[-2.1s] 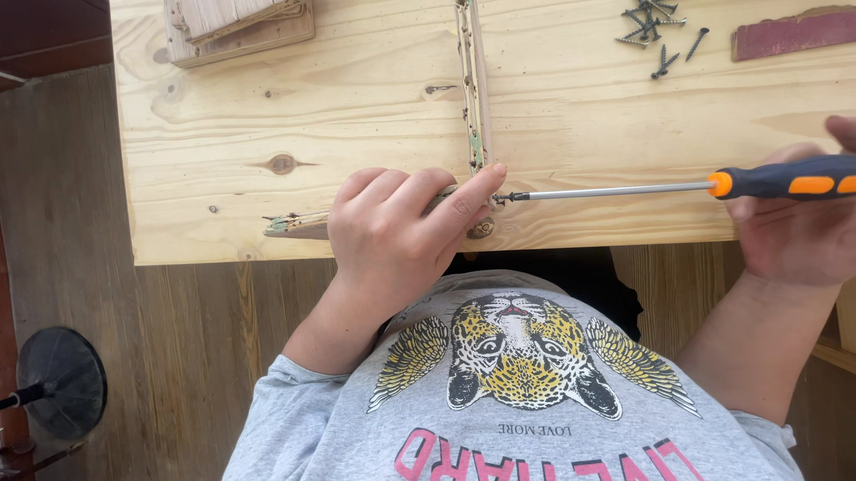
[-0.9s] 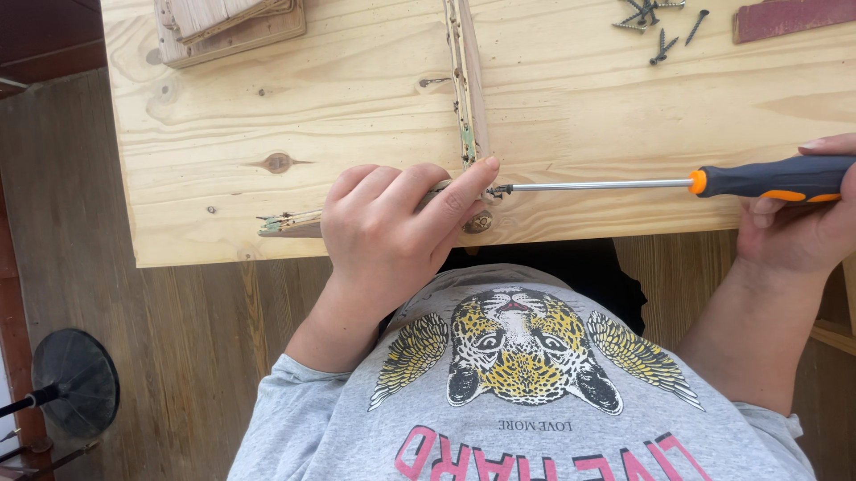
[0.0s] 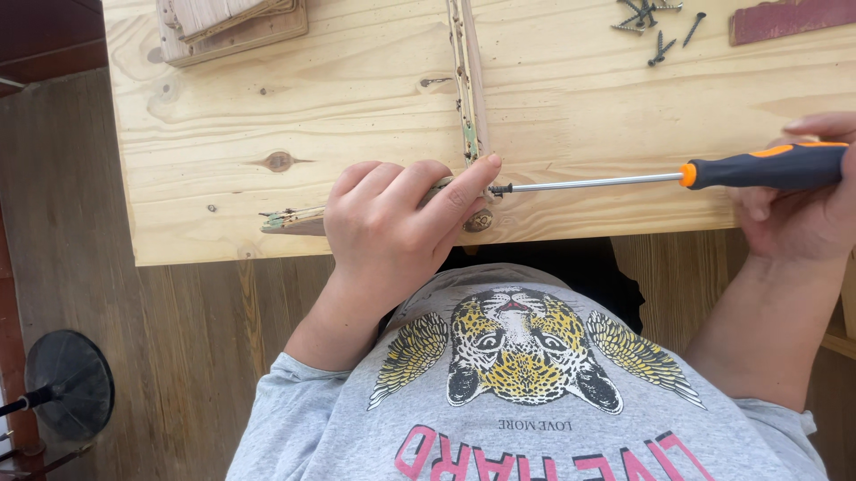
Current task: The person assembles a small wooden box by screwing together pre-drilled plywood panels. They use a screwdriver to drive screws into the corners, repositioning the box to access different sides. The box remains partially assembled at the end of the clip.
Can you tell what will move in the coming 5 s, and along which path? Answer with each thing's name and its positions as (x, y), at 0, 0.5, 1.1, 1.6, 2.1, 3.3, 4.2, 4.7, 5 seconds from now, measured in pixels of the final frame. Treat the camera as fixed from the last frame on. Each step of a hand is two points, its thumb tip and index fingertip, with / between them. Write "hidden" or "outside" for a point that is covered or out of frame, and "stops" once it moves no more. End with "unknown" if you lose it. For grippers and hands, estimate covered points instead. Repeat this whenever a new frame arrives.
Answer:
black and orange screwdriver: (690, 175) (692, 168) (695, 169) (719, 147) (649, 111) (582, 119) (582, 119) (663, 50) (676, 39)
square plywood panel: (365, 212) (365, 212) (364, 214) (359, 219) (355, 230) (340, 235) (335, 223) stops
square plywood panel: (469, 83) (469, 83) (469, 83) (469, 83) (469, 83) (425, 99) (460, 79) stops
black screw: (500, 188) (501, 188) (500, 189) (504, 198) (504, 198) (503, 193) (511, 208) (588, 73) (604, 71)
left hand: (460, 173)/(492, 163) (468, 176)/(493, 162) (466, 173)/(492, 164) (459, 174)/(493, 167) (453, 179)/(497, 176) (437, 184)/(483, 182) (491, 191)/(461, 196) (494, 192)/(464, 194) (495, 200)/(465, 184)
right hand: (854, 146)/(796, 133) (854, 147)/(797, 127) outside/(807, 109) outside/(846, 143) (697, 182)/(722, 143) (542, 181)/(549, 175) (543, 196)/(544, 193) (581, 119)/(596, 92) (503, 205)/(501, 190)

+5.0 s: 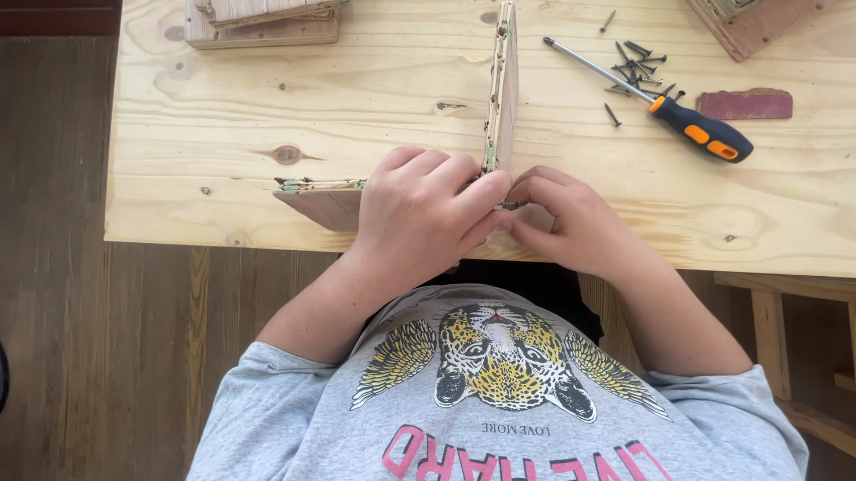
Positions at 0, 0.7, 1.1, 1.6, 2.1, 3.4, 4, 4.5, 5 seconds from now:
square plywood panel: (372, 206) (403, 201) (380, 206) (376, 210) (372, 220) (250, 288) outside outside outside
square plywood panel: (502, 102) (496, 104) (502, 114) (502, 113) (500, 115) (495, 143) (520, 151) (517, 143) outside
black screw: (510, 204) (511, 206) (513, 217) (513, 216) (634, 117) hidden hidden hidden hidden
left hand: (518, 203)/(491, 189) (522, 208)/(507, 183) (512, 203)/(517, 189) (510, 199)/(516, 190) (512, 208)/(515, 194) (376, 240)/(353, 231) outside (483, 257)/(489, 150) (262, 8)/outside
right hand: (506, 219)/(504, 207) (509, 217)/(495, 201) (509, 228)/(502, 211) (505, 217)/(509, 215) (614, 136)/(640, 107) (456, 246)/(467, 176) (507, 211)/(547, 183) (509, 268)/(528, 169) (640, 306)/(625, 267)

